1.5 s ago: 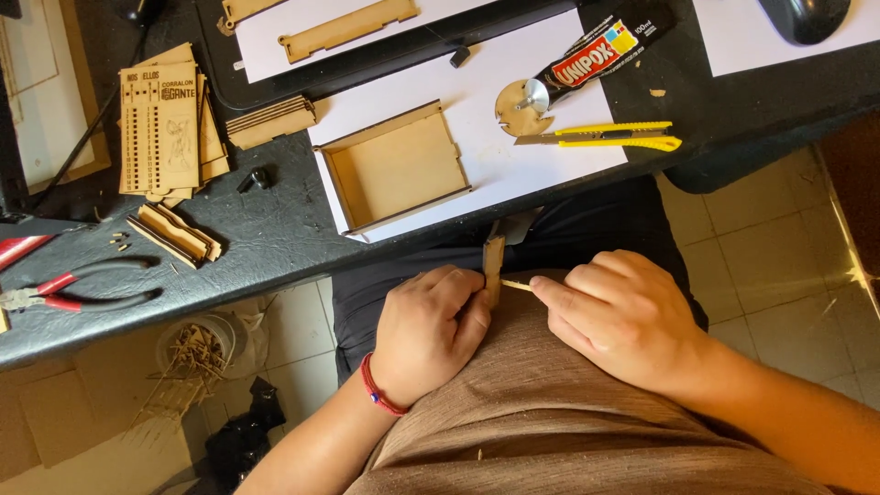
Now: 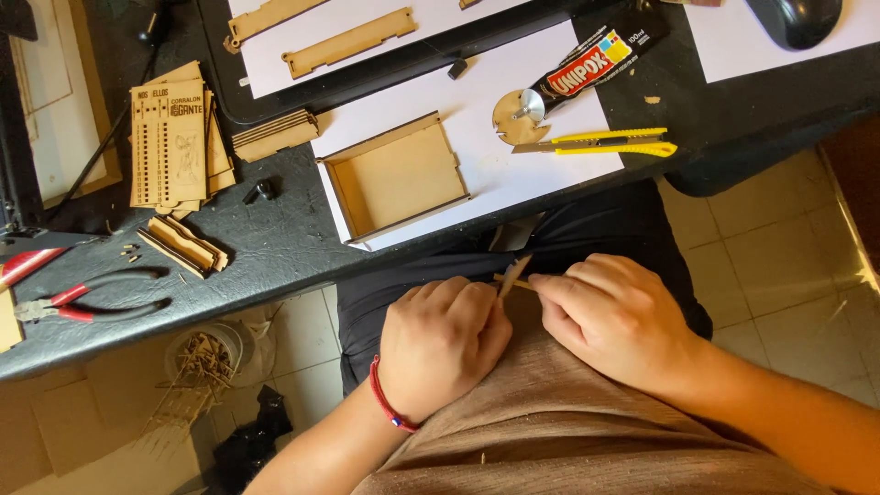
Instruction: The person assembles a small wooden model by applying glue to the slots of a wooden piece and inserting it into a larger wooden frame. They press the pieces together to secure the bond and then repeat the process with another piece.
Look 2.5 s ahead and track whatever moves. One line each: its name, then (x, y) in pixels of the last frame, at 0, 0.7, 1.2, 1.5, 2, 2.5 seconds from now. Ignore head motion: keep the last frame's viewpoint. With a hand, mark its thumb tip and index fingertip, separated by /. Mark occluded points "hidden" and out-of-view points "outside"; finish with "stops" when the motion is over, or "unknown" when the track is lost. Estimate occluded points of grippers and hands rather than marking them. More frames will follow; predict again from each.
small notched wooden strip: (513, 278) (468, 265) (194, 248) (437, 227) (471, 190) (474, 149)
thin wooden glue applicator stick: (524, 285) (563, 276) (817, 150) (672, 192) (501, 181) (494, 125)
left hand: (494, 301)/(478, 320) (458, 282)/(460, 301) (211, 271)/(220, 275) (385, 238)/(402, 240) (441, 194)/(434, 206) (395, 237)/(346, 138)
right hand: (548, 281)/(535, 281) (592, 275)/(578, 271) (820, 176)/(789, 190) (633, 215)/(613, 204) (473, 210)/(540, 200) (485, 143)/(523, 146)

